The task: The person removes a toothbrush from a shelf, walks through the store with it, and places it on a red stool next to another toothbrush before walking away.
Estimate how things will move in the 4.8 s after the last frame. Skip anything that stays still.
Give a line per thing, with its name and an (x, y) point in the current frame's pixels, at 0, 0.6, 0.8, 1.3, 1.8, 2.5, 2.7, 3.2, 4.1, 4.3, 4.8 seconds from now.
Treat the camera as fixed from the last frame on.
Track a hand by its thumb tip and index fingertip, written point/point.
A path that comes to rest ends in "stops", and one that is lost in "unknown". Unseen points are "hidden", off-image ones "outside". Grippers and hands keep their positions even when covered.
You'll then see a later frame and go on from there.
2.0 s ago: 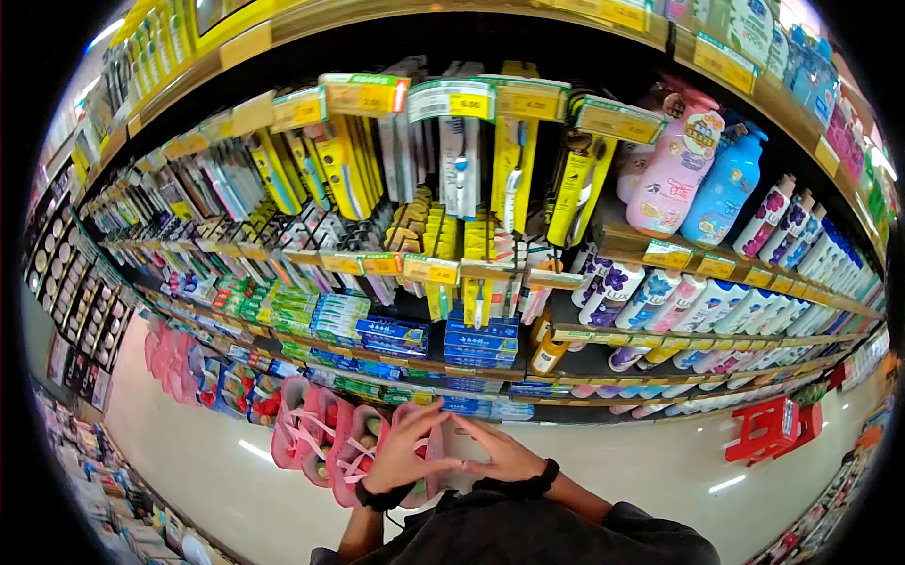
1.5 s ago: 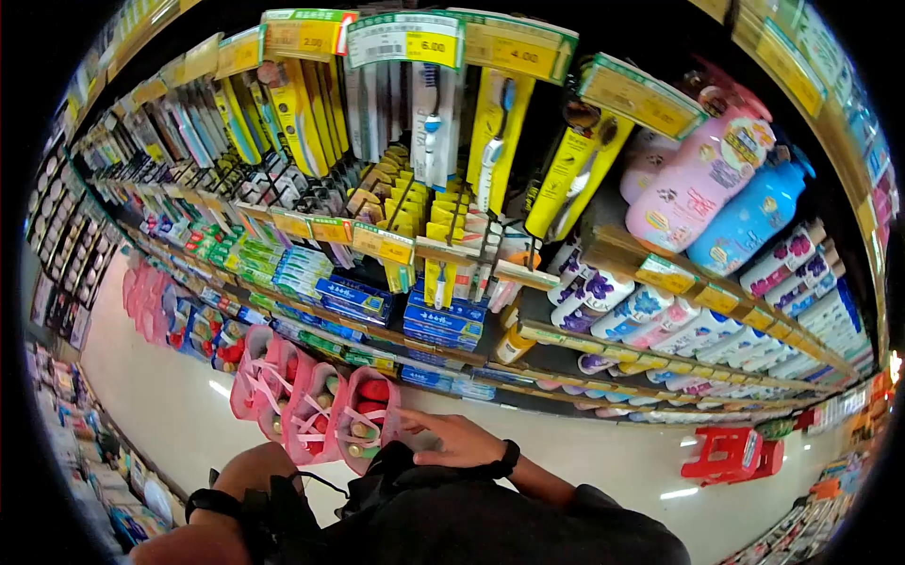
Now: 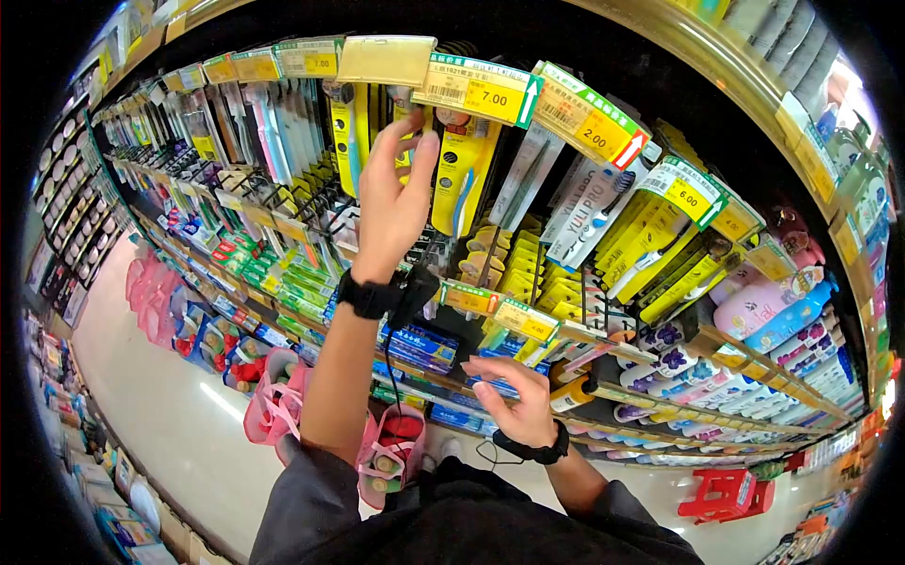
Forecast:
white YULI PRO toothbrush pack: (593, 209) (593, 209) (593, 209) (593, 209) (593, 209) (593, 209) (593, 209) (592, 228) (583, 231) stops
left hand: (435, 138)/(422, 121) (454, 123)/(440, 126) (455, 122)/(443, 123) (453, 121)/(445, 122) (460, 204)/(443, 188) (568, 272)/(557, 227) (570, 277)/(560, 230) (561, 270)/(557, 260) (549, 289)/(556, 262) stops
right hand: (478, 385)/(474, 359) (502, 379)/(496, 358) (500, 381)/(494, 359) (505, 380)/(501, 356) (589, 323)/(594, 307) (565, 296)/(606, 254) (565, 297)/(602, 255) (575, 295)/(605, 260) (577, 300)/(589, 272) stops

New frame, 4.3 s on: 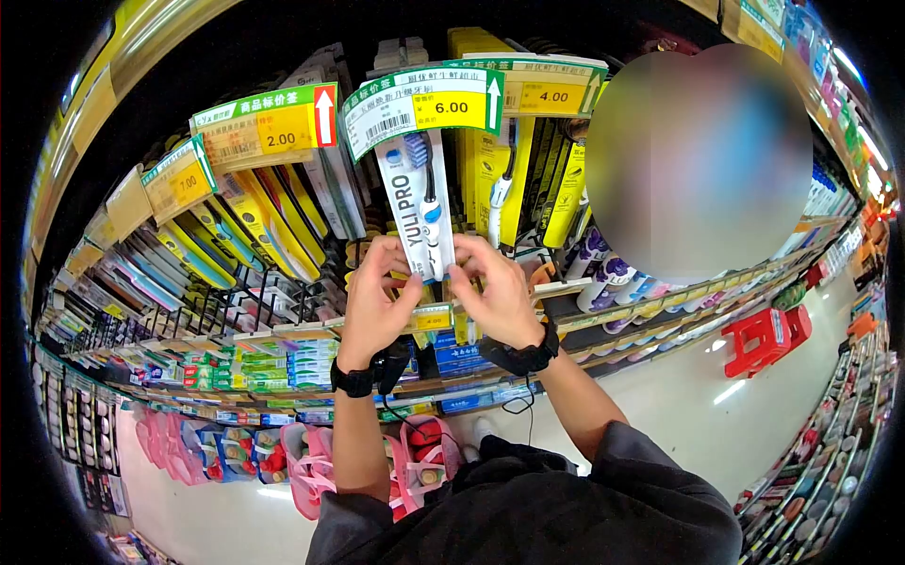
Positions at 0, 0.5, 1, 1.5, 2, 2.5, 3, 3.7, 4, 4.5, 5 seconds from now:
white YULI PRO toothbrush pack: (417, 202) (421, 204) (416, 208) (431, 209) (436, 208) (431, 213) (434, 220) (428, 243) (449, 266) (549, 415) (710, 441)
left hand: (418, 278)/(409, 248) (418, 278)/(410, 249) (419, 278)/(410, 256) (419, 280)/(411, 257) (418, 282)/(414, 266) (423, 292)/(421, 281) (421, 292)/(421, 283) (421, 277)/(426, 277) (437, 315)/(436, 299) (530, 444)/(528, 440) (668, 475)/(662, 457)
right hand: (453, 273)/(451, 241) (453, 273)/(450, 245) (452, 273)/(449, 247) (451, 273)/(452, 251) (447, 275)/(448, 257) (450, 279)/(447, 271) (448, 287)/(445, 281) (442, 297)/(449, 297) (459, 330)/(468, 322) (558, 446)/(554, 438) (681, 477)/(676, 472)

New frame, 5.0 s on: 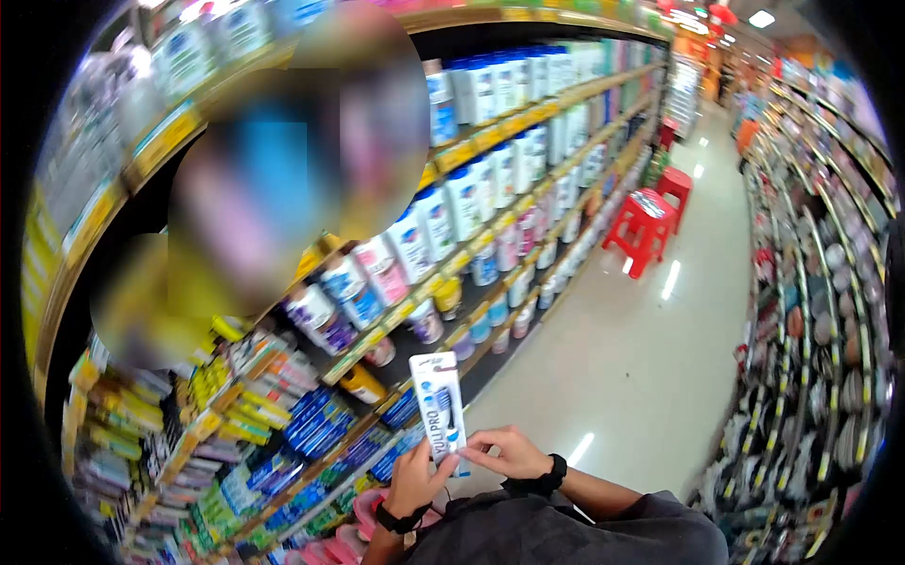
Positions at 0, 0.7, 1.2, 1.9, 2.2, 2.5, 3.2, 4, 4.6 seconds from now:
white YULI PRO toothbrush pack: (441, 412) (646, 381) (741, 358) (720, 272) (722, 266) (732, 267) (734, 221) (758, 213) (748, 188)
left hand: (456, 457)/(444, 442) (645, 421)/(633, 417) (701, 393)/(701, 392) (699, 312)/(699, 307) (699, 297)/(703, 293) (710, 291)/(713, 289) (733, 251)/(732, 246) (751, 233)/(754, 235) (742, 201)/(744, 204)
right hand: (465, 454)/(464, 450) (644, 438)/(651, 414) (715, 394)/(724, 385) (709, 317)/(707, 315) (708, 305)/(711, 299) (718, 298)/(727, 290) (740, 254)/(741, 244) (759, 236)/(760, 230) (747, 205)/(750, 200)

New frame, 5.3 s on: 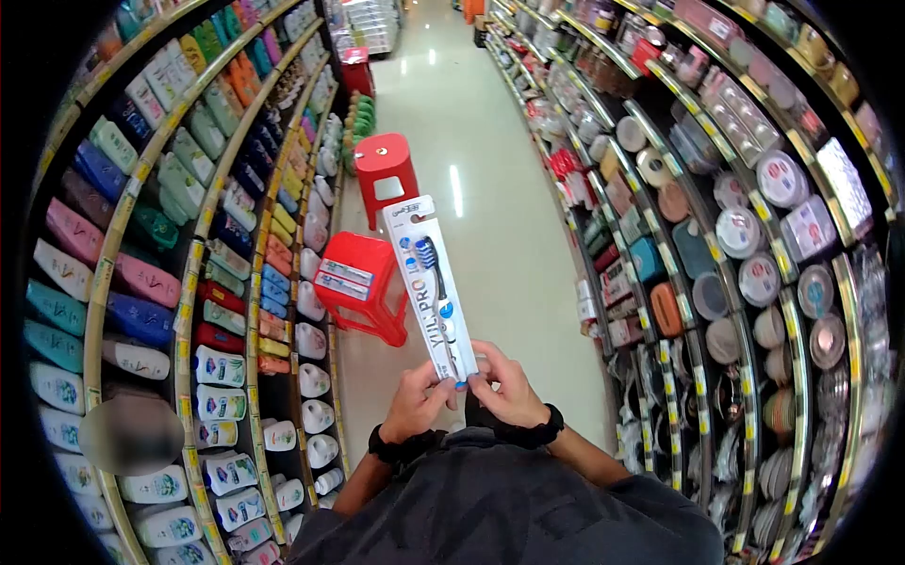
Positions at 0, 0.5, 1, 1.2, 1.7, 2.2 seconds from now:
white YULI PRO toothbrush pack: (433, 292) (465, 189) (484, 171) (514, 169) (568, 140) (538, 98)
left hand: (451, 381)/(460, 373) (487, 264)/(481, 248) (509, 242)/(498, 224) (527, 238)/(520, 220) (567, 187)/(567, 179) (543, 136)/(542, 132)
right hand: (470, 379)/(464, 341) (502, 267)/(495, 230) (521, 241)/(517, 206) (543, 235)/(540, 205) (577, 190)/(580, 167) (551, 136)/(552, 120)

